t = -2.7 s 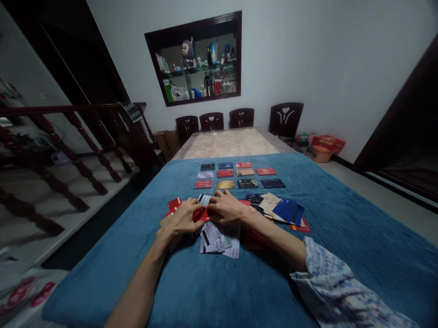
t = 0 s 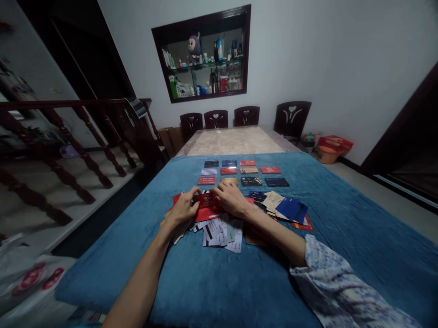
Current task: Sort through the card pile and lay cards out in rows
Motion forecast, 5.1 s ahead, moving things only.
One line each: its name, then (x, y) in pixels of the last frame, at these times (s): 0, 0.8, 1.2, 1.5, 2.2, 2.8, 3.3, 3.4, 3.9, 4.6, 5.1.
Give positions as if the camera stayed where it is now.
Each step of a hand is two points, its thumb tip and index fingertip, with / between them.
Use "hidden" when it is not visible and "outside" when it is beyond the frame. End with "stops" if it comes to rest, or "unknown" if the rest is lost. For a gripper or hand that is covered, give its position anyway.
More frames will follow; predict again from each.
red card with round gold emblem: (206, 200) (206, 197) (207, 197) (208, 198) (216, 194) (243, 187) (260, 178) (262, 175) (271, 169) stops
left hand: (198, 203)/(203, 197) (200, 204)/(202, 191) (200, 204)/(205, 192) (202, 205)/(206, 194) (209, 202)/(213, 190) (233, 195)/(238, 185) (251, 185)/(252, 178) (253, 183)/(255, 176) (263, 174)/(262, 170) stops
right hand: (216, 196)/(210, 192) (216, 201)/(213, 191) (216, 203)/(215, 191) (218, 205)/(216, 192) (227, 202)/(223, 189) (252, 195)/(247, 184) (269, 185)/(264, 176) (271, 183)/(267, 174) (279, 175)/(275, 169) stops

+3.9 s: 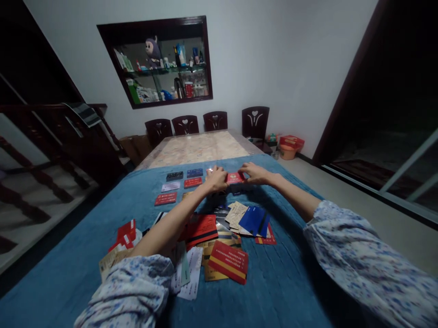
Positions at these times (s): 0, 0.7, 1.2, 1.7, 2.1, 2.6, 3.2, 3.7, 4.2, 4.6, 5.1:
left hand: (228, 185)/(227, 180) (230, 180)/(230, 178) (228, 182)/(230, 180) (229, 181)/(229, 178) (229, 181)/(230, 177) (227, 192)/(230, 184) (238, 219)/(243, 212) (255, 239)/(259, 229) (247, 239)/(253, 226) (254, 240)/(249, 229) (248, 238)/(247, 236)
right hand: (244, 183)/(240, 177) (244, 179)/(241, 174) (244, 179)/(241, 177) (244, 180)/(241, 178) (243, 177)/(239, 171) (249, 184)/(242, 180) (259, 209)/(249, 208) (266, 218)/(248, 215) (274, 226)/(253, 215) (269, 229)/(254, 217) (267, 231)/(253, 220)

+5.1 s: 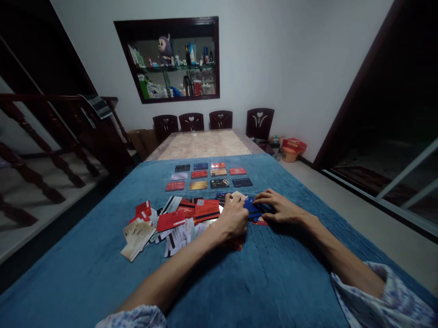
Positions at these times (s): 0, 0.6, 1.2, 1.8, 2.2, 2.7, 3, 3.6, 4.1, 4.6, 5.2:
blue card with white lettering: (253, 207) (251, 204) (248, 201) (247, 198) (246, 197) (246, 198) (245, 199) (242, 199) (230, 197) (221, 188) (211, 179)
left hand: (246, 219)/(245, 219) (239, 206)/(242, 208) (235, 202)/(242, 201) (233, 203)/(240, 192) (232, 203)/(239, 192) (235, 206)/(239, 195) (235, 207)/(237, 194) (230, 208)/(234, 198) (218, 204)/(222, 196) (210, 196)/(214, 188) (203, 186)/(206, 179)
right hand: (262, 216)/(251, 206) (261, 203)/(253, 204) (260, 202)/(253, 200) (259, 200)/(250, 192) (256, 204)/(248, 191) (254, 204)/(248, 188) (253, 205)/(248, 190) (249, 206)/(244, 193) (237, 204)/(233, 191) (228, 196)/(225, 184) (219, 186)/(216, 177)

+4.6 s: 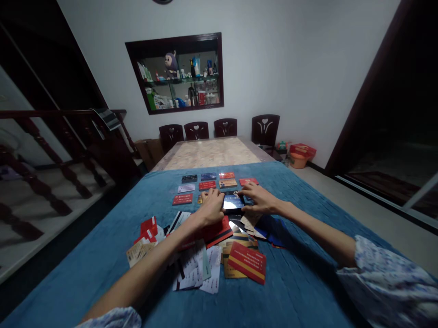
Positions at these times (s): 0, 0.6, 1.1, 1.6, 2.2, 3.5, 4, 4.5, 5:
blue card with white lettering: (233, 201) (220, 190) (213, 185) (209, 178) stops
left hand: (221, 211)/(225, 201) (212, 199)/(215, 191) (206, 193)/(210, 187) (204, 186)/(207, 182) (202, 181)/(206, 179) (201, 182)/(205, 180) (201, 182)/(206, 175) (201, 182)/(206, 174) (208, 186)/(213, 181)
right hand: (241, 210)/(236, 196) (229, 198)/(226, 188) (223, 192)/(221, 184) (219, 186)/(218, 180) (215, 182)/(215, 176) (216, 182)/(215, 178) (216, 183)/(214, 174) (222, 179)/(217, 171) (229, 181)/(227, 181)

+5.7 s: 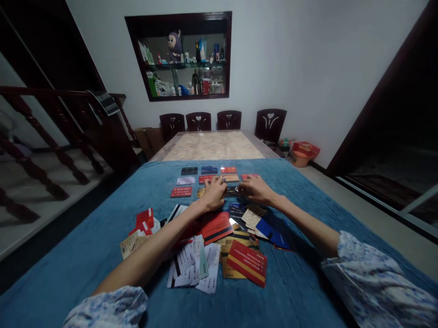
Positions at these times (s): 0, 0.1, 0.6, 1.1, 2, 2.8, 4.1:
left hand: (222, 194)/(226, 194) (224, 197)/(227, 197) (222, 209)/(227, 210) (215, 231)/(214, 229) (207, 236)/(215, 229) (200, 227)/(213, 213) (204, 231)/(211, 210)
right hand: (243, 192)/(241, 193) (245, 195)/(243, 196) (238, 210)/(235, 210) (226, 232)/(222, 222) (228, 233)/(224, 227) (233, 221)/(226, 215) (230, 228)/(223, 208)

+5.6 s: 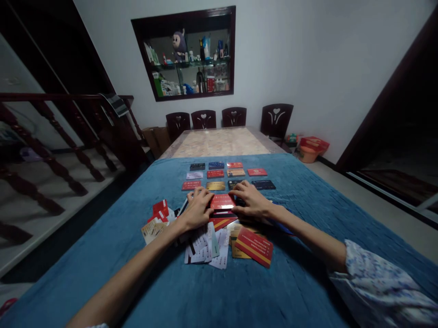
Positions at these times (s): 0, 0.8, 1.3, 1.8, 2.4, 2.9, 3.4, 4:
red card with gold text and black stripe: (222, 201) (218, 188) (217, 181) (216, 176) stops
left hand: (210, 210)/(217, 198) (208, 195)/(213, 187) (208, 187)/(213, 181) (207, 183)/(212, 175) (207, 179)/(210, 175) (208, 179)/(210, 178) (207, 180)/(210, 178) (205, 179)/(209, 174)
right hand: (232, 210)/(227, 196) (226, 195)/(223, 184) (226, 187)/(223, 178) (224, 181)/(224, 176) (223, 177)/(222, 173) stops

